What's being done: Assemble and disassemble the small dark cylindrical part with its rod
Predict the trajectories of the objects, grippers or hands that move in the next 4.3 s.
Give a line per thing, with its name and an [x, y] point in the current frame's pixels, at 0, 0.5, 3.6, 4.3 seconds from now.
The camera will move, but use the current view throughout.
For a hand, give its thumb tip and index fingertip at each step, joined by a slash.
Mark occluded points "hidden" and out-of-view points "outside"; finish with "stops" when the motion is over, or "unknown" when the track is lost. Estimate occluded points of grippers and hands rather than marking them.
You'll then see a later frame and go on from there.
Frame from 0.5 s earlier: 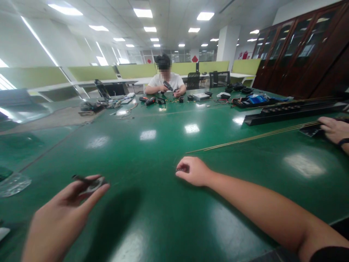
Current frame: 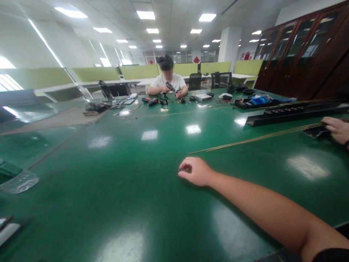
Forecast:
right hand: [180, 174]/[180, 172] [178, 174]/[179, 173] [176, 186]/[178, 183] [184, 172]/[183, 167]

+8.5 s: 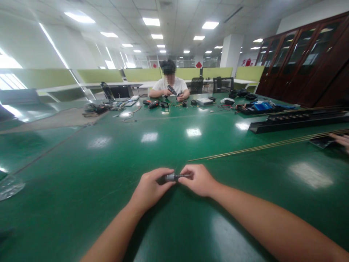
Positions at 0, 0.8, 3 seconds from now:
left hand: [174, 181]/[174, 173] [171, 180]/[171, 172] [149, 212]/[154, 193]
right hand: [180, 180]/[180, 179] [182, 177]/[182, 176] [175, 188]/[178, 186]

